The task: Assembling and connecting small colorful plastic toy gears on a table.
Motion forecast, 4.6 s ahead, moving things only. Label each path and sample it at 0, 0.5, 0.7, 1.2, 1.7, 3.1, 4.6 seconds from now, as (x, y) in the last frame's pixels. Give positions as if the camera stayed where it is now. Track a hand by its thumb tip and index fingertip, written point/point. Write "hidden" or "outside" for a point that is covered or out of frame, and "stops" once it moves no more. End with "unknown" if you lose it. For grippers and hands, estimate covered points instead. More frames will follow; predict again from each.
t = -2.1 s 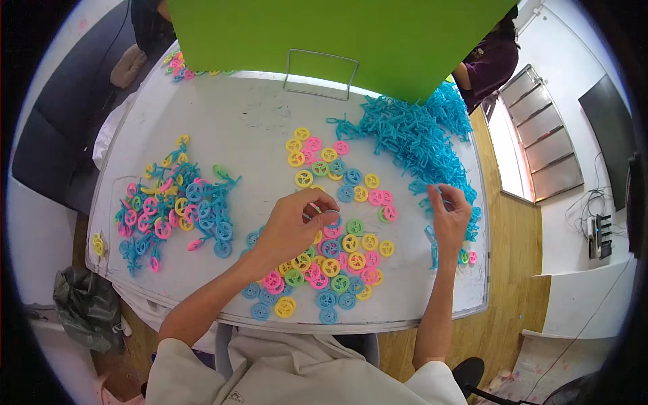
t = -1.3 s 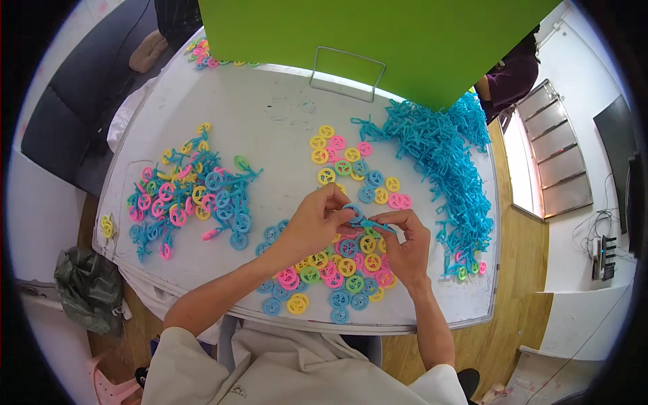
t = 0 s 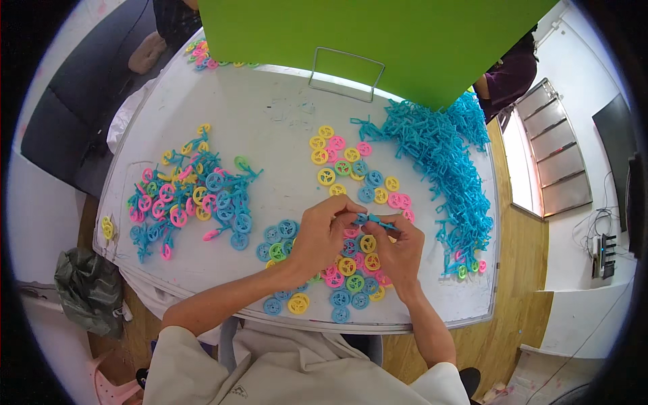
teal plastic toy bicycle frame: (377, 221) (392, 208) (401, 215) (385, 219) (386, 219) (373, 222) (257, 155)
blue plastic wheel: (360, 219) (384, 216) (394, 238) hidden hidden (366, 247) (258, 176)
blue plastic wheel: hidden (323, 216) (323, 216) (347, 207) (362, 218) (357, 218) (254, 151)
left hand: (347, 215)/(357, 213) (364, 235)/(378, 219) (303, 216)/(306, 198) (339, 204)/(335, 202) (359, 214)/(353, 214) (348, 217)/(349, 212) (254, 139)/(260, 143)
right hand: (374, 222)/(372, 220) (390, 214)/(389, 189) (394, 214)/(389, 199) (375, 222)/(377, 212) (375, 220)/(376, 215) (364, 226)/(366, 216) (415, 212)/(423, 199)

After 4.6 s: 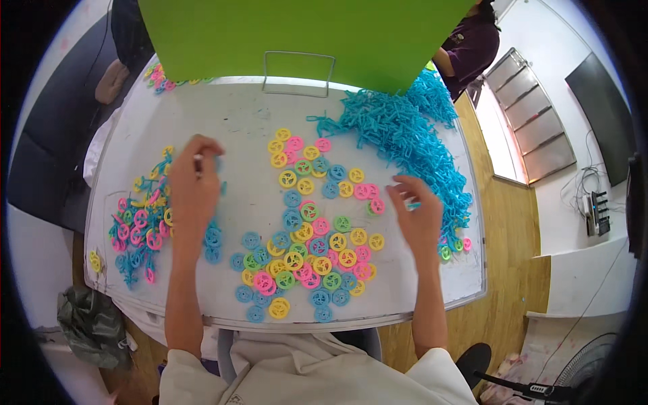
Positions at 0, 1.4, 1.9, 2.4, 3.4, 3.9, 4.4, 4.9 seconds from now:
teal plastic toy bicycle frame: hidden (337, 223) (345, 218) (347, 219) (351, 215) (349, 217) (339, 222) (353, 206)
blue plastic wheel: hidden (322, 203) (322, 206) (326, 213) (332, 214) (333, 216) (323, 211) (350, 221)
left hand: (211, 154)/(219, 156) (321, 210)/(325, 194) (321, 206)/(320, 197) (325, 216)/(322, 210) (323, 216)/(334, 199) (322, 219)/(333, 204) (319, 207)/(332, 197) (301, 224)/(296, 208)
right hand: (385, 200)/(391, 185) (342, 228)/(338, 202) (342, 227)/(340, 209) (336, 223)/(340, 213) (345, 219)/(348, 209) (338, 220)/(345, 213) (344, 229)/(341, 207) (358, 212)/(353, 196)

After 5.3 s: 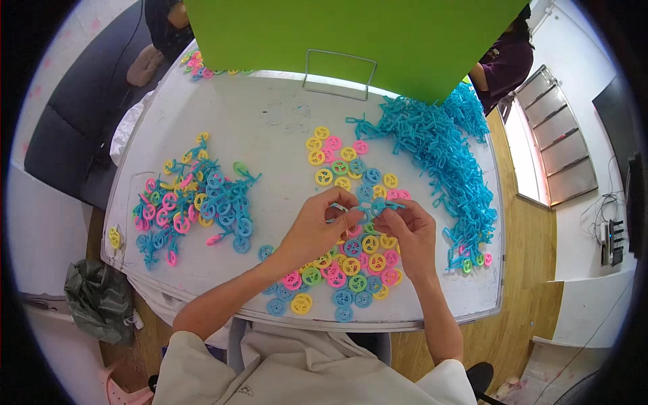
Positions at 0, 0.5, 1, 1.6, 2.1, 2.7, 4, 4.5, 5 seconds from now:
teal plastic toy bicycle frame: (381, 207) (374, 215) (373, 221) (383, 217) (381, 217) (377, 218) hidden hidden hidden
blue plastic wheel: (383, 220) hidden hidden (391, 228) (392, 232) (394, 232) hidden hidden hidden
blue plastic wheel: (362, 214) (349, 206) (352, 218) (367, 220) (363, 220) (362, 220) hidden hidden hidden
teal plastic toy bicycle frame: hidden hidden hidden hidden hidden hidden hidden (430, 196) (375, 233)
blue plastic wheel: hidden hidden hidden hidden hidden hidden hidden (306, 237) (362, 217)
left hand: (357, 212)/(354, 211) (349, 201)/(346, 199) (347, 214)/(348, 211) (350, 219)/(362, 212) (348, 219)/(357, 213) (347, 219)/(357, 212) (312, 285)/(309, 247) (304, 246)/(308, 227) (364, 221)/(364, 212)
right hand: (388, 212)/(386, 199) (381, 220)/(384, 205) (372, 228)/(373, 223) (377, 223)/(375, 220) (374, 222)/(376, 223) (377, 225)/(382, 223) (451, 197)/(452, 191) (445, 186)/(441, 179) (373, 217)/(377, 203)

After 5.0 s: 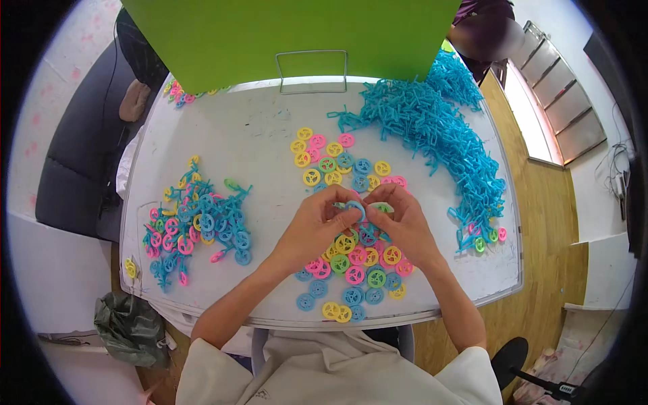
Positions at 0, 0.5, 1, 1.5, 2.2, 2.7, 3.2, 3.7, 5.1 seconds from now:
teal plastic toy bicycle frame: (373, 225) (383, 229) (372, 206) (372, 214) (371, 210) (371, 211) (360, 229) (373, 205) (371, 207)
blue plastic wheel: (354, 212) (359, 221) (347, 207) (350, 214) (354, 206) (353, 204) (342, 242) hidden hidden
blue plastic wheel: hidden hidden hidden hidden hidden hidden hidden (317, 208) (355, 212)
left hand: (356, 215)/(356, 206) (364, 219)/(368, 214) (351, 206)/(353, 200) (353, 217)/(351, 209) (343, 207)/(355, 193) (343, 207)/(352, 196) (344, 203)/(351, 199) (315, 210)/(313, 194) (338, 214)/(348, 206)
right hand: (367, 209)/(371, 194) (382, 194)/(366, 193) (364, 217)/(364, 204) (362, 222)/(363, 208) (365, 217)/(365, 206) (363, 214)/(364, 207) (364, 230)/(356, 207) (372, 214)/(374, 201) (371, 211)/(373, 213)

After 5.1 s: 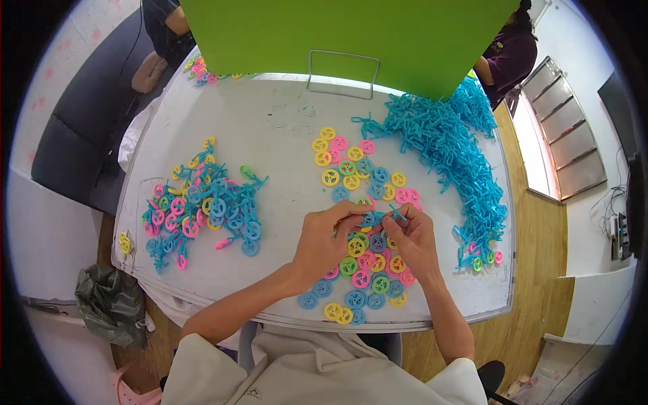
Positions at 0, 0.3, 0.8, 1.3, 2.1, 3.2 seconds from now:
teal plastic toy bicycle frame: (385, 216) (385, 217) (388, 218) (381, 222) (226, 157) hidden
left hand: (352, 218)/(363, 211) (352, 218)/(365, 210) (354, 218)/(362, 215) (356, 220)/(360, 219) (234, 154)/(244, 147) (360, 205)/(362, 203)
right hand: (384, 220)/(385, 222) (384, 217)/(378, 223) (384, 221)/(388, 222) (381, 226)/(391, 223) (436, 197)/(443, 187) (404, 221)/(391, 214)

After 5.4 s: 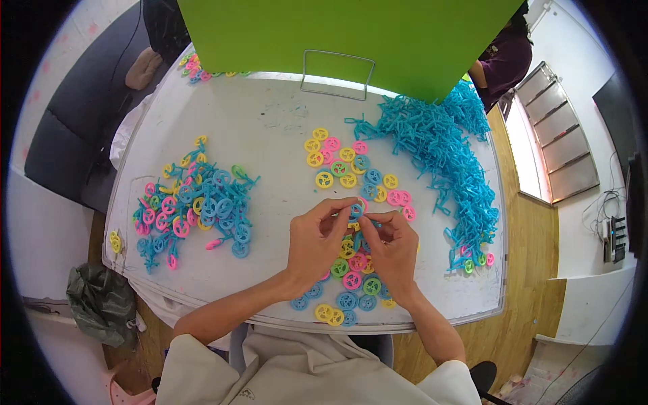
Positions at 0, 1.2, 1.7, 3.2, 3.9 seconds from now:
teal plastic toy bicycle frame: (359, 232) (386, 217) (372, 232) (377, 220) (298, 191)
blue plastic wheel: (355, 211) hidden hidden (370, 243) (297, 211)
blue plastic wheel: hidden (335, 220) (346, 221) (360, 222) (288, 182)
left hand: (349, 213)/(355, 202) (339, 228)/(337, 206) (346, 220)/(343, 211) (342, 221)/(358, 211) (288, 174)/(298, 175)
right hand: (362, 221)/(368, 218) (379, 224)/(380, 212) (384, 235)/(371, 222) (369, 225)/(369, 223) (416, 203)/(423, 191)

